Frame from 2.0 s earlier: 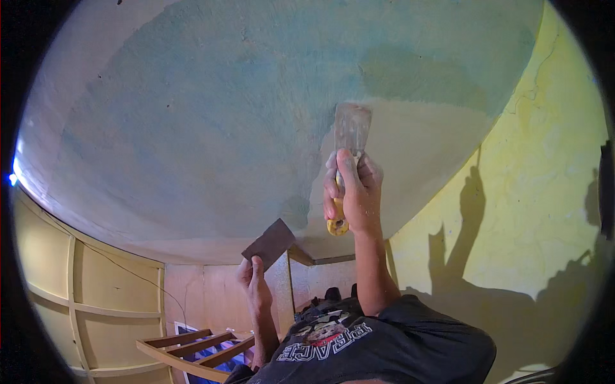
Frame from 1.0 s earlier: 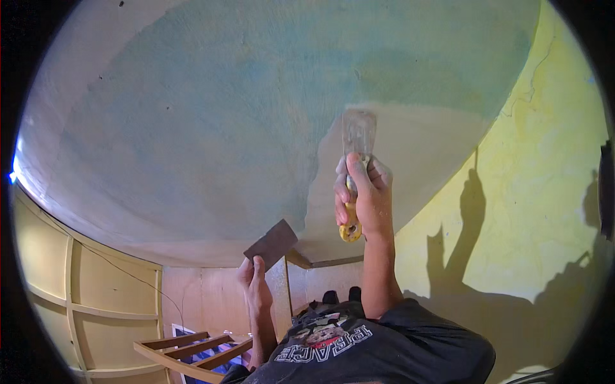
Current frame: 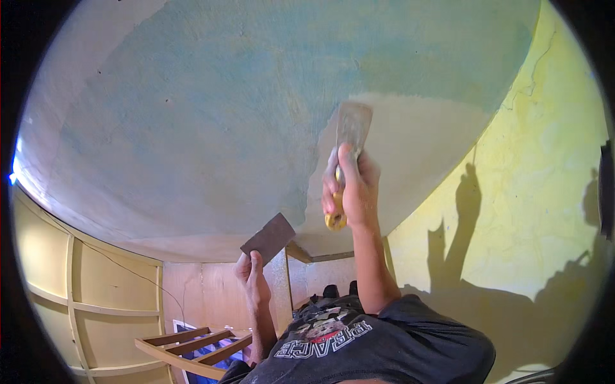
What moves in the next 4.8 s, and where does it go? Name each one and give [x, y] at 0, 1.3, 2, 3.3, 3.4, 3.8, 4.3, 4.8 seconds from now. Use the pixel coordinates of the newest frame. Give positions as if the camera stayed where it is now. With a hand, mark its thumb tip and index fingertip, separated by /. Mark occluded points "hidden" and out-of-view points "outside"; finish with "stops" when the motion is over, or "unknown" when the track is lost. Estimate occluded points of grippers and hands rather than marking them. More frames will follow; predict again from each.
putty knife with yellow handle: [348, 156] [331, 172] [326, 180] [328, 179] [330, 179] [336, 174] [335, 172] [336, 169]
left hand: [252, 252]/[261, 243] [248, 258]/[257, 250] [247, 259]/[254, 252] [245, 256]/[255, 249] [245, 256]/[254, 248] [244, 258]/[252, 252] stops
right hand: [346, 145]/[337, 166] [331, 164]/[314, 172] [328, 173]/[311, 179] [327, 173]/[311, 181] [329, 173]/[314, 180] [335, 167]/[318, 174] [333, 166]/[317, 175] [333, 162]/[318, 171]

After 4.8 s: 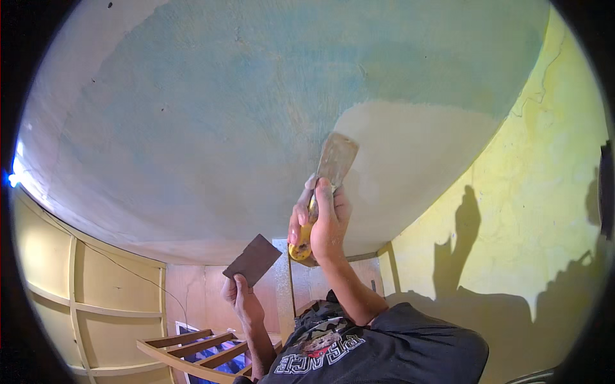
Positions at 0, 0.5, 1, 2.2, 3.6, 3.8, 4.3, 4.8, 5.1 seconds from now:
putty knife with yellow handle: [327, 186] [325, 179] [330, 177] [335, 173] [344, 182] [347, 174] [349, 173] [347, 173] [354, 164]
dark rectangular scraper plate: [253, 261] [254, 260] [253, 261] [252, 261] [253, 261] [255, 262] [265, 259] stops
left hand: [234, 275]/[243, 271] [236, 275]/[242, 266] [235, 275]/[242, 267] [235, 276]/[242, 267] [233, 276]/[238, 264] [236, 279]/[242, 267] [246, 273]/[254, 262] [248, 272]/[256, 261] [245, 276]/[255, 266]
right hand: [323, 179]/[308, 188] [320, 175]/[305, 184] [327, 171]/[310, 181] [332, 167]/[315, 181] [346, 164]/[329, 180] [343, 163]/[330, 178] [349, 162]/[335, 178] [343, 166]/[329, 180] [348, 159]/[333, 174]

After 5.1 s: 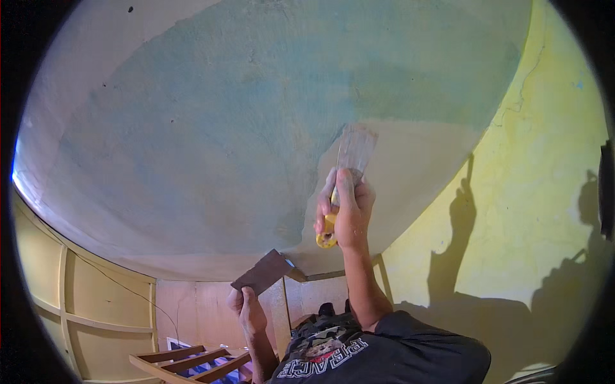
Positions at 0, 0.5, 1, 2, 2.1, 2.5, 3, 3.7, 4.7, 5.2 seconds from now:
putty knife with yellow handle: [347, 177] [329, 196] [328, 194] [334, 193] [336, 192] [333, 192] [336, 191] [338, 192] [357, 189] [350, 190]
right hand: [342, 172]/[327, 187] [327, 188]/[318, 205] [325, 187]/[311, 202] [328, 187]/[319, 201] [330, 186]/[319, 202] [335, 184]/[320, 202] [338, 180]/[321, 196] [341, 178]/[325, 194] [352, 177]/[344, 198] [346, 181]/[338, 202]

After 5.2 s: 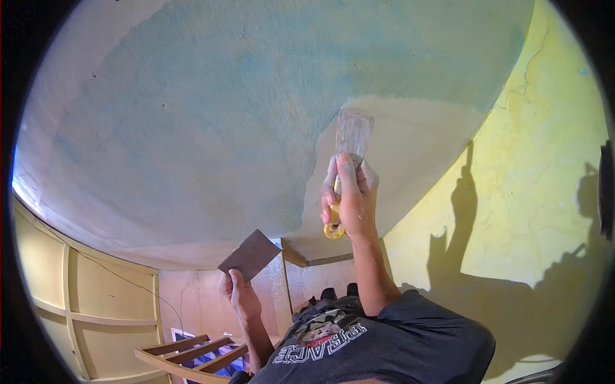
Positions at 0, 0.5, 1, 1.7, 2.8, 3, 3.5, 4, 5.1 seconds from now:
dark rectangular scraper plate: [250, 256] [258, 252] [255, 254] [256, 251] [256, 249] [254, 248] [254, 250] [253, 249] [259, 244]
left hand: [230, 272]/[238, 262] [237, 269]/[245, 258] [234, 269]/[244, 259] [235, 264]/[244, 255] [237, 263]/[244, 251] [235, 262]/[242, 251] [234, 263]/[243, 254] [232, 264]/[239, 253] [238, 259]/[246, 248]

